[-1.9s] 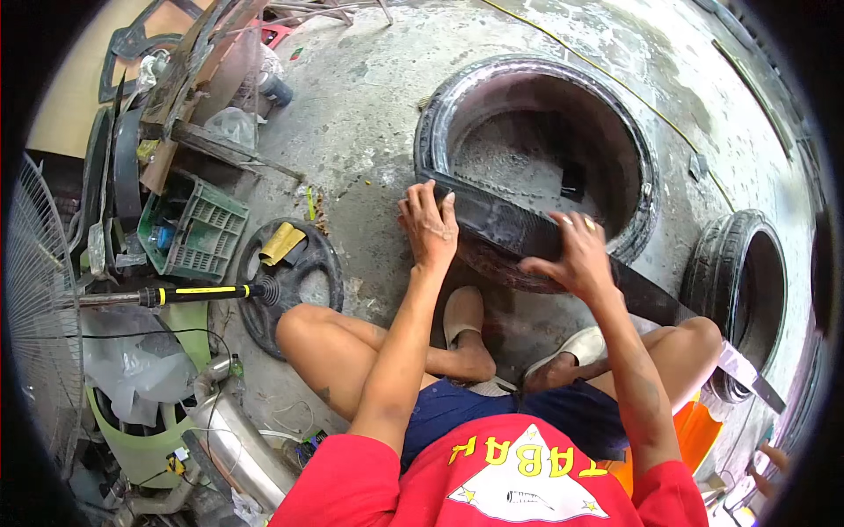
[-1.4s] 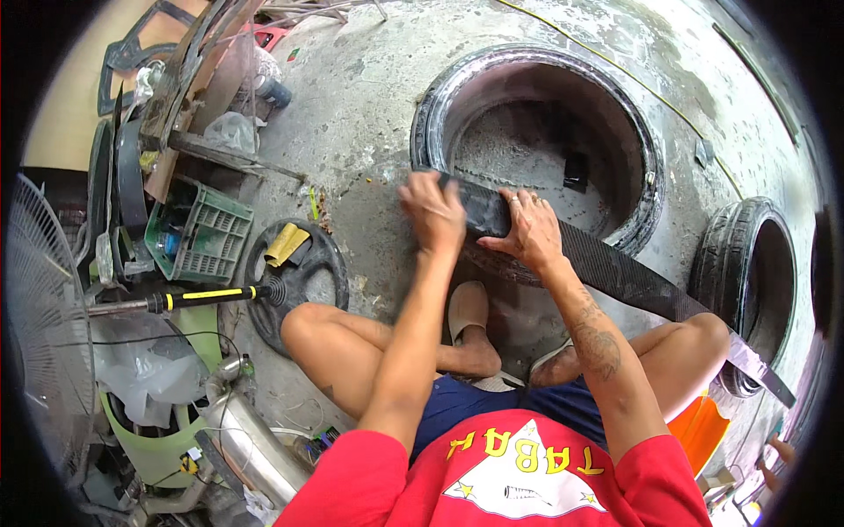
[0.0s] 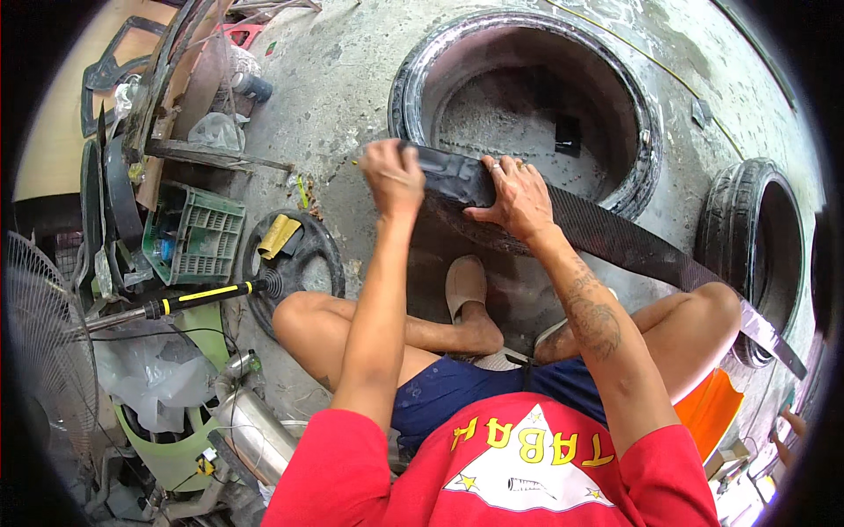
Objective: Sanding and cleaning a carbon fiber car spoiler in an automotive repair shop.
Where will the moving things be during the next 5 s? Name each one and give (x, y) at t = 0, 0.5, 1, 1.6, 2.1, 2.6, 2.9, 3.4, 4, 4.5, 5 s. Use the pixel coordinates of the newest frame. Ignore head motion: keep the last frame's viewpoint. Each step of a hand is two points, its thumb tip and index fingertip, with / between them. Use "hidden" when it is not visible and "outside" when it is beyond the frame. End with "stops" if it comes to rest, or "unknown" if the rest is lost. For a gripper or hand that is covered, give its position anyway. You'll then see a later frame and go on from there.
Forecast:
long black carbon fiber spoiler: (607, 235) (613, 241) (598, 235) (593, 232) (604, 234) (605, 238) (610, 239) (635, 254) (651, 279) (634, 274) (632, 278)
sanding block wrapped in black sandpaper: (393, 155) (463, 167) (381, 154) (379, 158) (429, 160) (434, 168) (439, 164) (362, 182) (452, 226) (436, 223) (456, 219)
left hand: (412, 147)/(398, 141) (475, 163)/(461, 153) (394, 150)/(380, 147) (392, 149)/(380, 146) (438, 160)/(427, 151) (448, 168)/(436, 159) (455, 161)/(443, 152) (372, 174)/(359, 172) (465, 222)/(449, 213) (449, 224)/(431, 207) (465, 221)/(460, 205)
right hand: (472, 213)/(486, 158) (481, 214)/(494, 162) (464, 217)/(477, 161) (463, 215)/(475, 159) (480, 214)/(492, 160) (477, 216)/(488, 162) (482, 216)/(496, 163) (510, 234)/(528, 176) (527, 262)/(532, 197) (535, 273)/(527, 212) (532, 272)/(528, 207)

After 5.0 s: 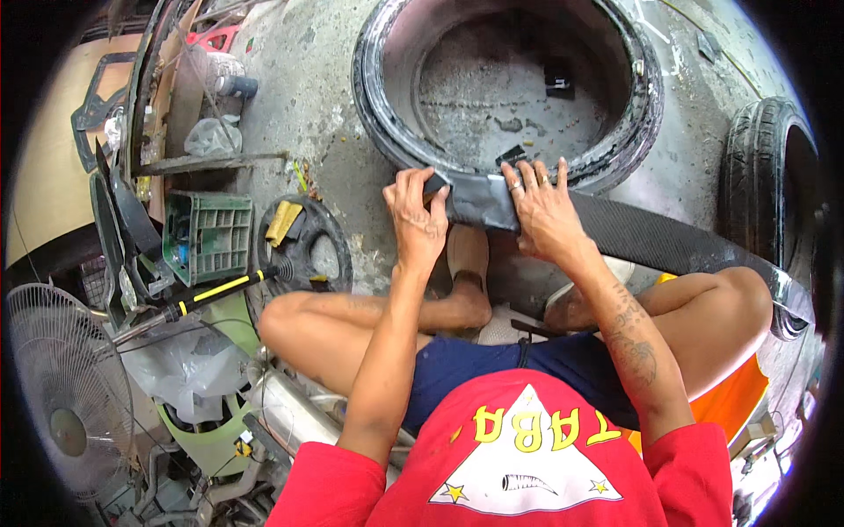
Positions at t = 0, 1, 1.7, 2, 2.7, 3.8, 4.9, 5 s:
long black carbon fiber spoiler: (640, 237) (642, 241) (646, 240) (642, 227) (627, 211) (623, 213) (623, 192) (604, 174)
sanding block wrapped in black sandpaper: (430, 188) (446, 209) (451, 210) (367, 197) (412, 186) (404, 216) (378, 158) (357, 144)
left hand: (440, 189)/(432, 173) (457, 211)/(449, 198) (461, 210)/(449, 198) (377, 188)/(362, 186) (424, 177)/(403, 171) (424, 213)/(401, 194) (397, 150)/(373, 144) (376, 137)/(353, 136)
right hand: (526, 235)/(511, 165) (524, 238)/(509, 173) (533, 234)/(516, 168) (521, 225)/(502, 161) (511, 206)/(495, 147) (512, 201)/(496, 145) (625, 227)/(623, 158) (605, 213)/(600, 142)

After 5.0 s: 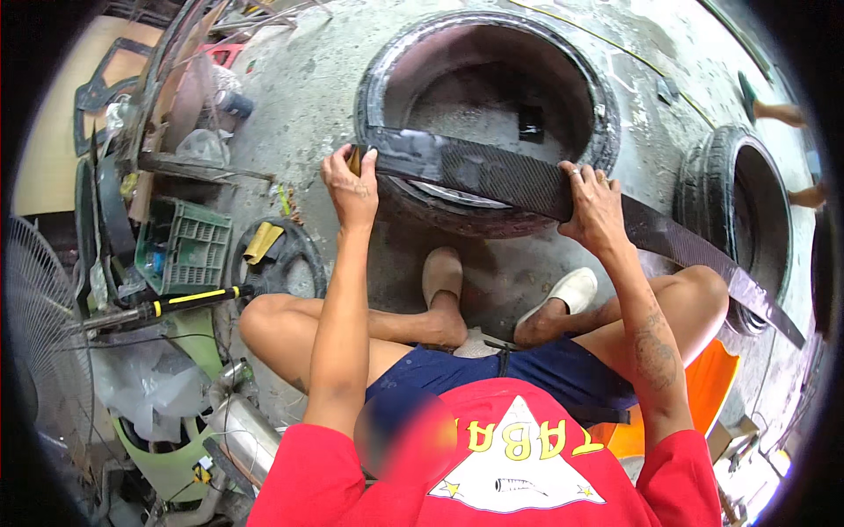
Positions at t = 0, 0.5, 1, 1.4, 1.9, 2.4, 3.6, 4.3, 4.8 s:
long black carbon fiber spoiler: (567, 194) (549, 199) (550, 204) (550, 205) (558, 212) (559, 209) (555, 205) (562, 205) (554, 201)
sanding block wrapped in black sandpaper: (355, 159) (366, 163) (455, 178) (463, 171) (519, 175) (433, 155) (416, 160) (482, 192) (390, 166)
left hand: (374, 155)/(351, 153) (402, 158)/(386, 163) (481, 172)/(470, 174) (489, 167)/(473, 166) (515, 171)/(497, 164) (446, 152)/(428, 152) (467, 170)/(452, 167) (489, 186)/(474, 184) (404, 161)/(389, 163)
right hand: (568, 229)/(564, 167) (548, 228)/(546, 171) stops

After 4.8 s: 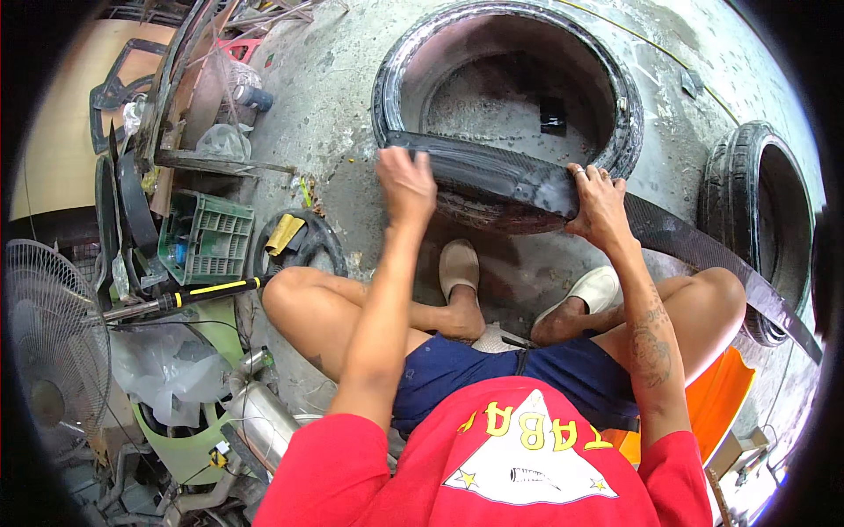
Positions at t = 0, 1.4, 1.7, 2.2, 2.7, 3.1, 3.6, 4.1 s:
long black carbon fiber spoiler: (578, 198) (581, 205) (570, 193) (602, 198) (632, 220) stops
sanding block wrapped in black sandpaper: (410, 161) (493, 156) (328, 138) (422, 205) (476, 215) (559, 202) (695, 214) (657, 144)
left hand: (424, 156)/(409, 158) (494, 153)/(481, 147) (340, 131)/(328, 138) (422, 182)/(426, 189) (490, 193)/(473, 183) (561, 179)/(572, 177) (699, 187)/(702, 198) (649, 102)/(666, 129)
right hand: (572, 226)/(570, 166) (577, 227)/(578, 172) (560, 217)/(556, 161) (544, 210)/(538, 134) (722, 342)/(717, 341) (653, 333)/(646, 327) (731, 348)/(727, 339) (676, 114)/(674, 119)

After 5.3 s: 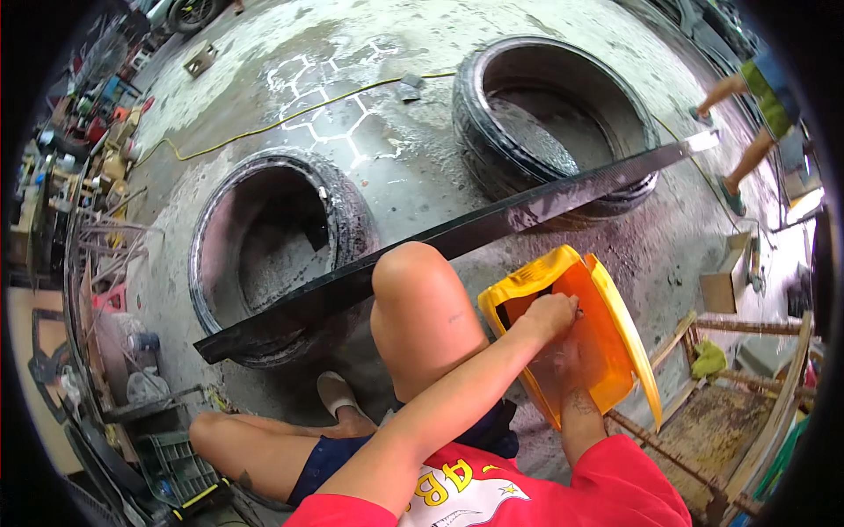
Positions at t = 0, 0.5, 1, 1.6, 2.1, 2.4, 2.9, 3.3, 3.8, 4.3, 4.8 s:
sanding block wrapped in black sandpaper: (575, 312) (566, 318) hidden hidden hidden hidden (557, 296) (519, 265) (406, 183) (240, 338) (236, 346)
left hand: (580, 317)/(572, 313) (577, 295)/(566, 304) (579, 304)/(572, 306) (585, 298)/(579, 303) (582, 301)/(569, 306) (564, 296)/(552, 298) (581, 312)/(575, 315) (590, 315)/(581, 330) (412, 190)/(404, 189) (219, 333)/(241, 321) (215, 342)/(229, 323)
right hand: (571, 331)/(563, 324) (580, 309)/(565, 303) (574, 329)/(561, 329) (594, 321)/(581, 308) (587, 320)/(581, 317) (555, 318)/(548, 317) (605, 317)/(592, 313) (588, 328)/(586, 320) (511, 221)/(511, 195) (250, 327)/(248, 309) (242, 344)/(247, 329)

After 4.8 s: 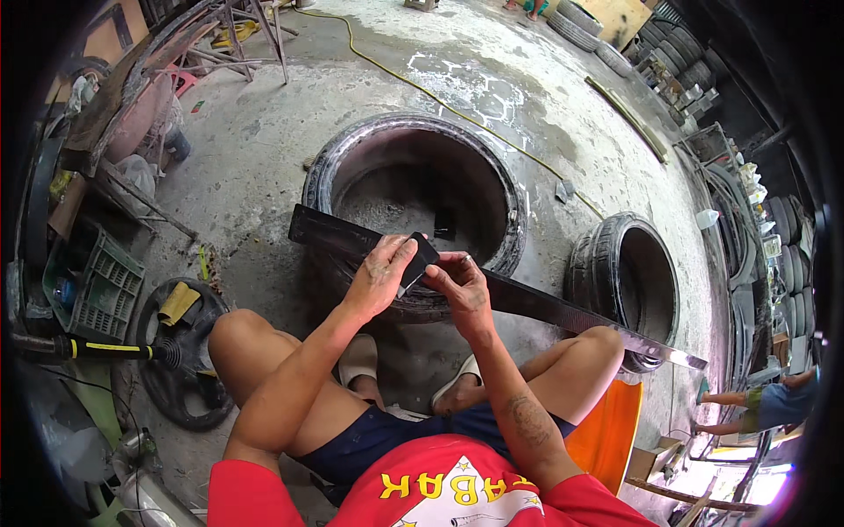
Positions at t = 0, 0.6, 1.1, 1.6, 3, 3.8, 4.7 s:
sanding block wrapped in black sandpaper: (414, 262) (430, 265) (432, 255) (430, 250) (440, 272) (427, 258) (426, 261)
left hand: (412, 242)/(420, 238) (424, 242)/(427, 253) (408, 224)/(408, 216) (412, 221)/(403, 198) (432, 237)/(439, 238) (406, 222)/(444, 229) (415, 225)/(440, 230)
right hand: (431, 268)/(436, 259) (444, 269)/(451, 268) (447, 278)/(462, 254) (452, 276)/(465, 247) (461, 254)/(457, 254) (449, 258)/(452, 230) (455, 270)/(446, 239)

